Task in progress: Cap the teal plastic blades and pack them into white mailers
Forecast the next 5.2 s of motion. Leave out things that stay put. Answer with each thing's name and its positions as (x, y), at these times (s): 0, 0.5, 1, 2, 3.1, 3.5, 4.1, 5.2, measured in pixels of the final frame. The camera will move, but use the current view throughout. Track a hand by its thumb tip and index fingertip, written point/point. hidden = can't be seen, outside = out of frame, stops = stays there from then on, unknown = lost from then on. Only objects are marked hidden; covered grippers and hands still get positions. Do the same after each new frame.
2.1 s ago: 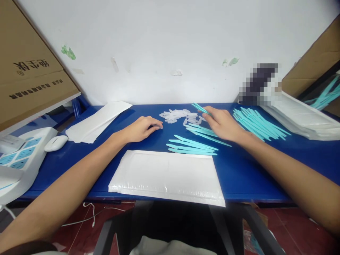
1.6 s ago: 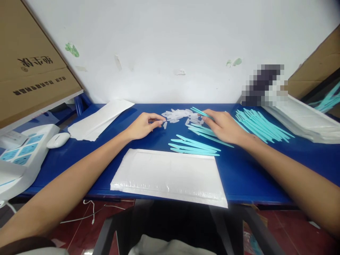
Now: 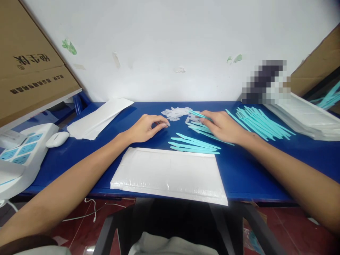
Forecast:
few teal plastic blades: (198, 114) (197, 115) (190, 121) (186, 125) (185, 127) (185, 126) (185, 129) hidden
clear plastic blade caps: (167, 125) (169, 124) (168, 128) (173, 124) (176, 126) (177, 124) (178, 126) hidden
left hand: (165, 124)/(168, 124) (165, 126)/(168, 127) (168, 129)/(173, 126) (172, 126)/(177, 123) (176, 128)/(181, 125) (181, 128)/(180, 123) (179, 131)/(181, 126) (167, 125)/(155, 133)
right hand: (201, 119)/(198, 122) (200, 119)/(198, 123) (196, 125)/(189, 119) (194, 130)/(185, 122) (191, 131)/(182, 126) (191, 130)/(180, 126) (191, 131)/(193, 140) (206, 119)/(208, 122)

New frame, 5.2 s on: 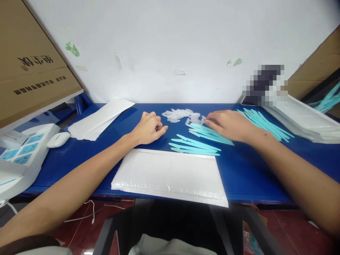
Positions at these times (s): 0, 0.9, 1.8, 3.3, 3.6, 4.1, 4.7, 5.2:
few teal plastic blades: (193, 143) (186, 139) (188, 138) (193, 121) (193, 118) (197, 115) (201, 113) (187, 127)
left hand: (168, 126)/(156, 134) (166, 126)/(170, 121) (165, 128)/(171, 125) (168, 134)/(169, 135) (168, 134)/(169, 134) (171, 132)/(169, 133) stops
right hand: (206, 121)/(208, 124) (195, 142)/(194, 143) (195, 138)/(194, 138) (196, 130)/(202, 133) (198, 126)/(202, 129) (199, 122)/(205, 127) (200, 116)/(202, 120) (193, 131)/(195, 133)

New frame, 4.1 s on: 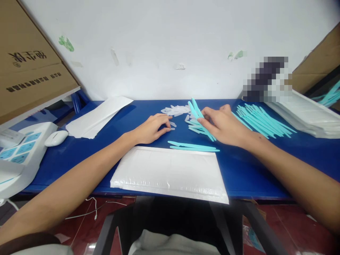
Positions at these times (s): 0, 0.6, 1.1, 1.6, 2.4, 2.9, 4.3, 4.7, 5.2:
few teal plastic blades: (197, 111) (201, 109) (187, 124) (185, 124) (186, 124) (186, 125) (184, 125) (186, 120) hidden
clear plastic blade caps: (173, 126) (171, 126) (170, 127) (172, 123) (174, 123) (175, 125) (178, 124) (176, 119) hidden
left hand: (170, 129)/(169, 131) (169, 127)/(170, 130) (167, 129)/(169, 128) (167, 124)/(166, 128) (168, 124)/(168, 129) (170, 125)/(169, 130) (178, 122)/(168, 130) (177, 129)/(175, 120) (163, 119)/(156, 126)
right hand: (199, 119)/(206, 124) (200, 112)/(202, 117) (192, 127)/(194, 129) (191, 127)/(194, 129) (190, 129)/(195, 132) (192, 128)/(200, 133) (189, 128)/(190, 133) (195, 122)/(191, 121) (204, 124)/(206, 126)

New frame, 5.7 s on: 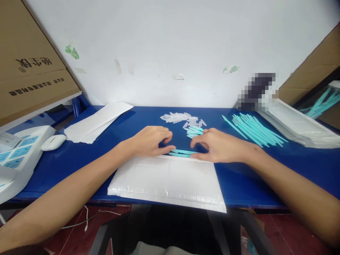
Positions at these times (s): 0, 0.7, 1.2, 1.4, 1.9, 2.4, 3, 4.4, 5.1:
few teal plastic blades: (185, 153) (187, 134) (190, 117) (190, 117) (195, 113) (194, 116) (197, 113) (190, 119) (181, 138)
clear plastic blade caps: hidden hidden hidden hidden hidden (167, 124) (168, 131) (163, 140) (165, 143)
left hand: (174, 147)/(165, 145) (163, 128)/(166, 122) (165, 132)/(169, 123) (165, 131)/(168, 124) (165, 132)/(168, 124) (165, 132)/(167, 126) (167, 132)/(170, 130) (164, 135)/(163, 133) (165, 145)/(164, 144)
right hand: (192, 155)/(194, 151) (194, 141)/(199, 142) (200, 123)/(193, 120) (200, 122)/(193, 120) (204, 116)/(198, 114) (203, 119)/(197, 117) (204, 117)/(200, 116) (200, 123)/(195, 121) (192, 137)/(185, 136)

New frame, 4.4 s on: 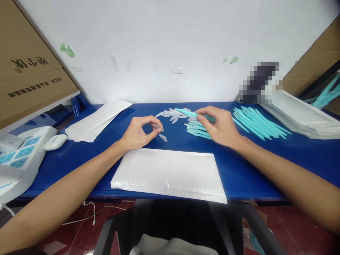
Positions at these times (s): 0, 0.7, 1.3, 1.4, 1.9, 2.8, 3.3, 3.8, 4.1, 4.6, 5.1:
few teal plastic blades: (188, 113) (180, 133) (178, 136) (177, 136) (175, 138) (176, 133) (181, 123) hidden hidden hidden hidden
clear plastic blade caps: (162, 136) (165, 139) (165, 139) (165, 139) (165, 138) (169, 132) (172, 124) hidden hidden hidden hidden
left hand: (163, 131)/(162, 129) (164, 141)/(164, 140) (168, 141)/(163, 139) (168, 141)/(163, 139) (167, 141)/(166, 139) (169, 129)/(159, 137) (169, 125)/(168, 127) (169, 141)/(162, 144) (168, 140)/(162, 143) (175, 158)/(175, 143) (177, 174)/(176, 153)
right hand: (199, 117)/(194, 116) (192, 132)/(184, 132) (189, 135)/(182, 135) (188, 136)/(182, 135) (187, 139)/(179, 138) (182, 137)/(171, 132) (193, 126)/(186, 123) (203, 126)/(206, 129) (204, 126)/(210, 127) (208, 138)/(209, 131) (205, 131)/(207, 135)

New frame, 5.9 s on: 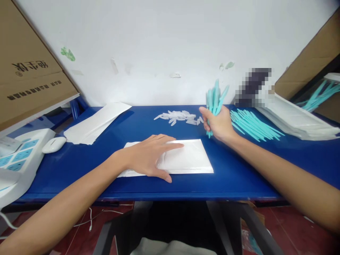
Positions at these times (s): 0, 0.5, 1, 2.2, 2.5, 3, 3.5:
white bubble mailer: (166, 158) (154, 125) (149, 132) (164, 149) (162, 149) (157, 146) (155, 148)
bundle of capped teal blades: (215, 106) (217, 108) (217, 111) (216, 110) (216, 108) (213, 113) (194, 135)
left hand: (171, 185)/(184, 147) (157, 125)/(160, 101) (141, 110)/(131, 91) (167, 143)/(167, 130) (167, 169)/(178, 143) (171, 161)/(172, 130) (169, 160)/(168, 136)
right hand: (200, 107)/(208, 114) (201, 105)/(207, 119) (198, 111)/(207, 119) (201, 107)/(206, 123) (199, 108)/(208, 117) (195, 115)/(204, 123) (196, 134)/(202, 136)

